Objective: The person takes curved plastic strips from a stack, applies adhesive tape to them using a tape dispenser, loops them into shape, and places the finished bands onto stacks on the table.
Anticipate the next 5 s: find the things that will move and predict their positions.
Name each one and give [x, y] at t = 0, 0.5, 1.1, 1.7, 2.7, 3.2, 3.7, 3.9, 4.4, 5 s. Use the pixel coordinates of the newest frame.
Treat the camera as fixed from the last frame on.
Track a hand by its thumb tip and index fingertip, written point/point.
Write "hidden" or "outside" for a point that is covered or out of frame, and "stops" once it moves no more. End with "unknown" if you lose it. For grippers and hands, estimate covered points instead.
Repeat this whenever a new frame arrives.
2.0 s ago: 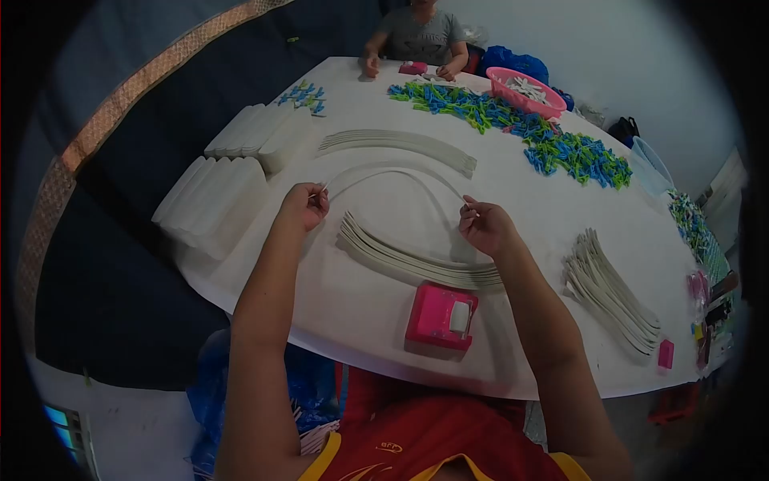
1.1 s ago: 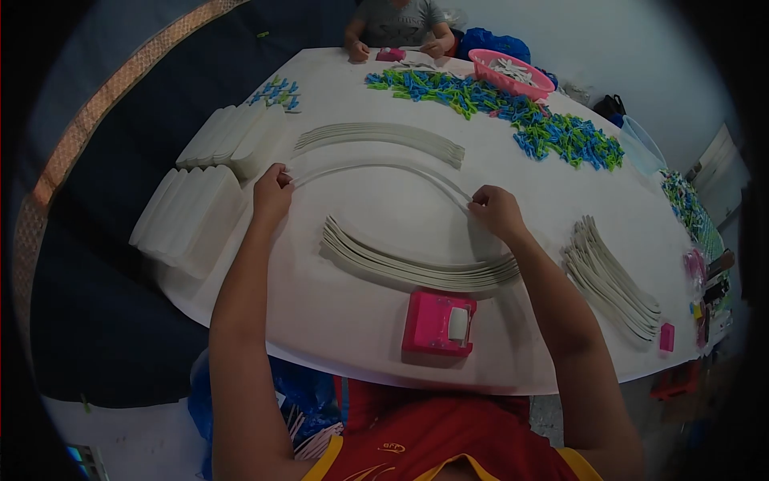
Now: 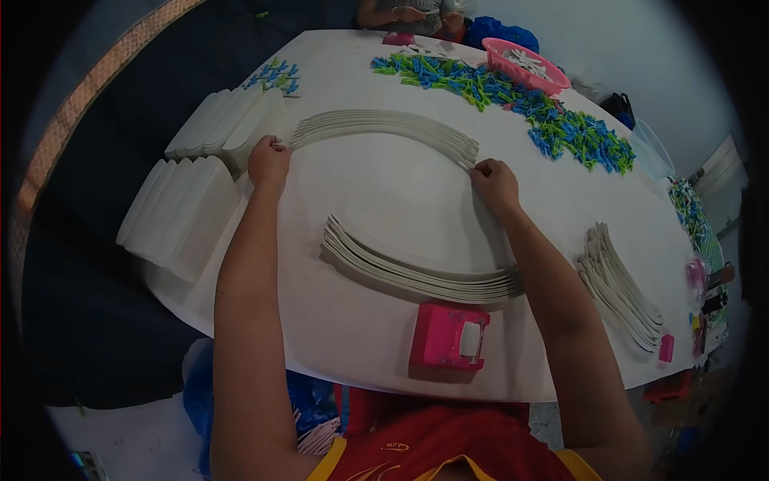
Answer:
curved white plastic strip: hidden hidden hidden hidden hidden [438, 294] [387, 346] [356, 359] [335, 350] [333, 346]
small white wad: [281, 142] [279, 142] [278, 142] [278, 143] [277, 143] [340, 207] [512, 313] [485, 321] [463, 338] [459, 340]
left hand: [288, 150]/[279, 142] [285, 147]/[276, 139] [284, 147]/[275, 138] [283, 147]/[275, 138] [275, 150]/[269, 140] [339, 215]/[334, 207] [505, 321]/[508, 305] [480, 331]/[480, 320] [444, 345]/[457, 339] [434, 341]/[449, 340]
right hand: [473, 174]/[475, 171] [475, 172]/[477, 172] [477, 170]/[478, 171] [476, 169]/[479, 170] [524, 294]/[533, 294] [526, 299]/[530, 297] [532, 304]/[538, 302] [527, 327]/[532, 324] [493, 342]/[487, 339] [489, 342]/[481, 340]

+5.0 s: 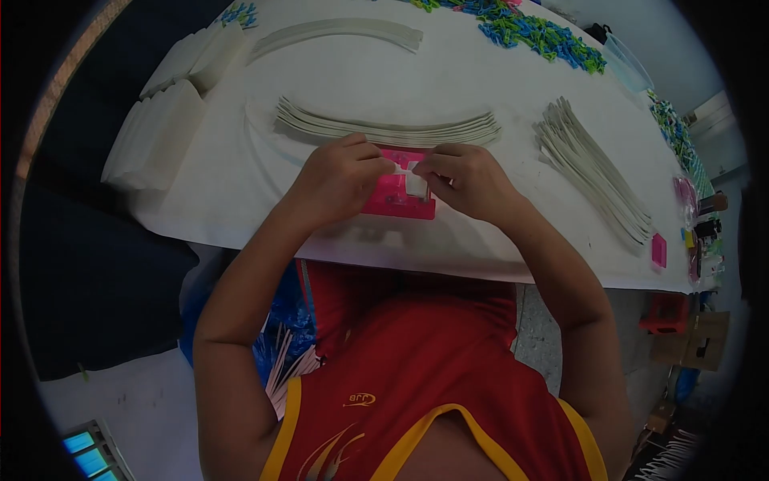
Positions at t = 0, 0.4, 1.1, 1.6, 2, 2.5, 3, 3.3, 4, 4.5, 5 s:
curved white plastic strip: [278, 192] [294, 184] [481, 185] [514, 189] [555, 191] [521, 40] outside outside [326, 45] [328, 41] [327, 33]
small white wad: [398, 170] [413, 170] [414, 170] [416, 172] [456, 178] [377, 96] [379, 110] [282, 85] [244, 84] [239, 74] [243, 64]
left hand: [372, 173]/[387, 169] [385, 178]/[401, 172] [390, 177]/[401, 173] [395, 178]/[407, 174] [435, 179]/[446, 177] [369, 115]/[377, 95] [376, 125]/[379, 111] [274, 87]/[276, 84] [246, 85]/[246, 84] [245, 81]/[239, 72] [249, 68]/[243, 61]
right hand: [433, 175]/[423, 171] [449, 179]/[440, 172] [609, 219]/[606, 214] [623, 223]/[620, 218] [651, 219]/[649, 214] [595, 189]/[596, 183] [456, 115]/[448, 106] [452, 80]/[447, 72] [411, 66]/[406, 62] [419, 68]/[420, 70] [417, 60]/[421, 59]

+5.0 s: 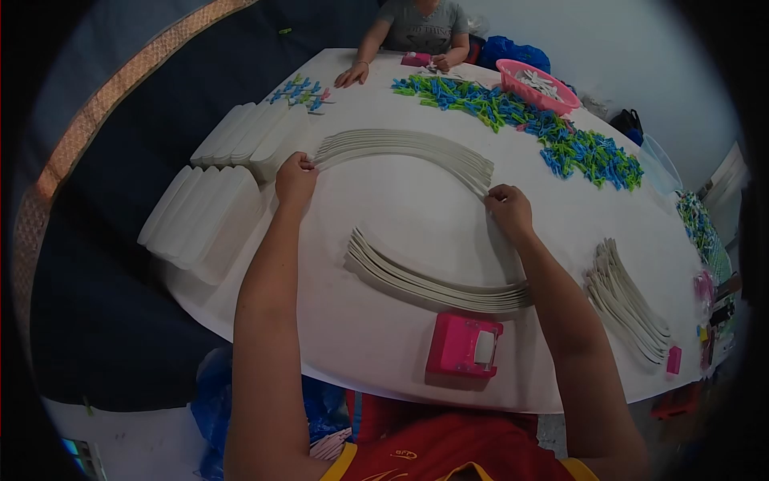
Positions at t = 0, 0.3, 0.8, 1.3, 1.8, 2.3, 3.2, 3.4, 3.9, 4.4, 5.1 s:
small white wad: [309, 164] [306, 162] [306, 159] [306, 161] [306, 160] [305, 161] [427, 188] [436, 164] stops
left hand: [315, 171]/[309, 159] [312, 169]/[304, 159] [309, 167]/[305, 158] [308, 166]/[303, 157] [308, 166]/[302, 157] [307, 167]/[301, 157] [422, 193]/[427, 178] [442, 196]/[447, 178] [442, 194]/[449, 170] stops

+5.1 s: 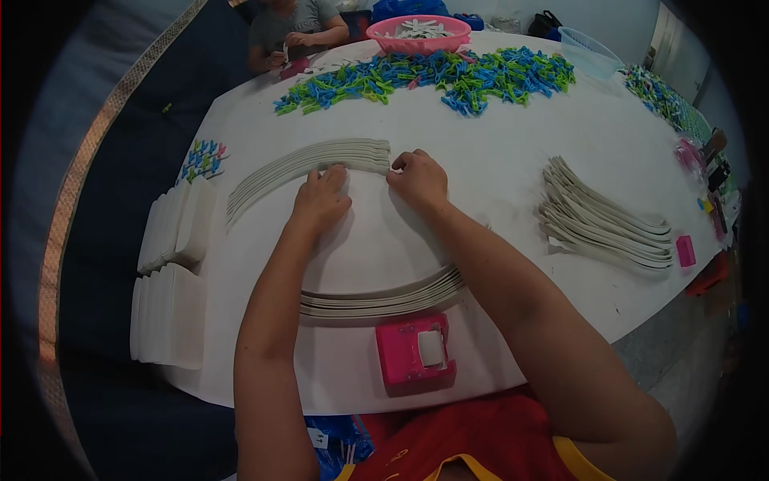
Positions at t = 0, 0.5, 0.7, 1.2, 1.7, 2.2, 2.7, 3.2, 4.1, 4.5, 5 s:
curved white plastic strip: hidden hidden hidden [397, 315] [400, 316] [394, 338] [320, 405] [309, 396] [313, 388] [372, 371] [482, 349]
small white wad: [322, 172] [312, 215] [307, 238] [323, 313] [399, 326] [414, 324] [414, 340] [406, 356] [418, 348] stops
left hand: [342, 201]/[341, 171] [334, 220]/[327, 198] [315, 256]/[308, 239] [327, 329]/[321, 314] [396, 342]/[392, 329] [409, 340]/[406, 325] [408, 348]/[407, 336] [387, 366]/[398, 359] [395, 360]/[408, 354] stops
right hand: [394, 174]/[398, 170] [399, 170]/[404, 168] [429, 168]/[435, 178] [490, 284]/[490, 281] [490, 275]/[493, 271] [490, 272]/[493, 269] [458, 331]/[465, 324] [442, 350]/[434, 349] [456, 340]/[444, 343] [522, 328]/[513, 327] [637, 283]/[633, 282]

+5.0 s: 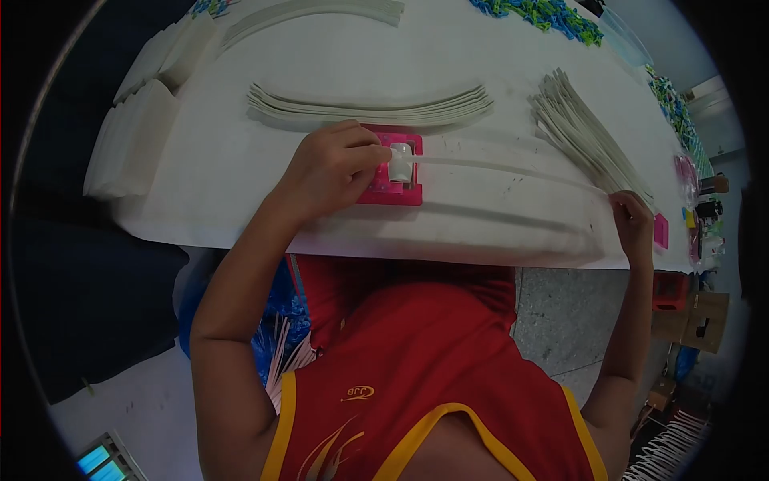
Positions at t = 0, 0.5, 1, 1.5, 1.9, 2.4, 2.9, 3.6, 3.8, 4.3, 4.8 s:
curved white plastic strip: [463, 162] [510, 172] [553, 165] outside outside outside [300, 27] [301, 25] [304, 18] stops
small white wad: [395, 153] [398, 152] [446, 133] [419, 100] [391, 111] [234, 78] [221, 77] [210, 66] [214, 58] [207, 60] [206, 56]
left hand: [369, 163]/[384, 157] [377, 162]/[390, 158] [428, 147]/[440, 143] [409, 117]/[416, 100] [377, 130]/[389, 112] [232, 83]/[234, 79] [219, 78]/[220, 77] [216, 74]/[209, 64] [220, 66]/[214, 57] [217, 60]/[207, 55] [212, 58]/[206, 53]
right hand: [618, 204]/[614, 200] [625, 209]/[622, 206] [657, 204]/[655, 200] [519, 132]/[517, 118] [466, 124]/[459, 113] [444, 65]/[437, 55] [391, 44]/[385, 39] [402, 38]/[401, 39] [400, 40]/[404, 38] [398, 33]/[403, 32] [398, 33]/[405, 33]

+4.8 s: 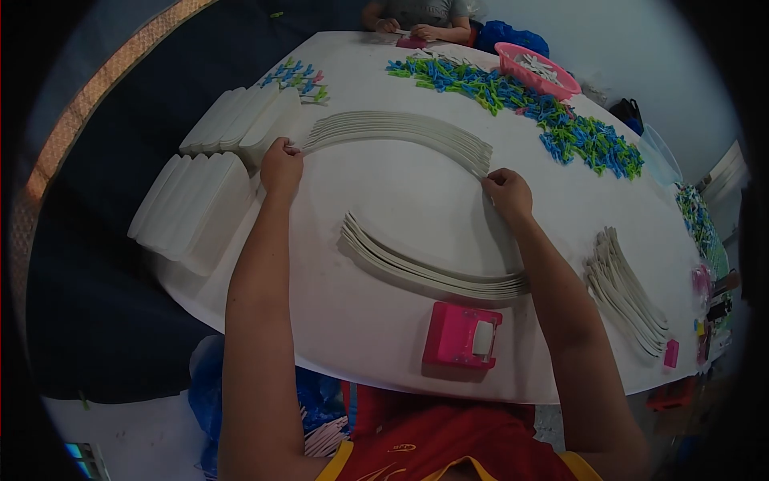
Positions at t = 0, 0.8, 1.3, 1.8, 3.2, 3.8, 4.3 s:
small white wad: [292, 147] [293, 149] [292, 150] [283, 160] [410, 296] [404, 292] [382, 271]
left hand: [298, 152]/[291, 142] [297, 152]/[289, 143] [296, 154]/[287, 143] [294, 167]/[288, 158] [402, 305]/[404, 300] [398, 300]/[398, 293] [385, 280]/[381, 275]
right hand: [486, 183]/[489, 182] [490, 179]/[491, 179] [493, 186]/[495, 181] [533, 302]/[536, 295] [540, 296]/[547, 294] stops

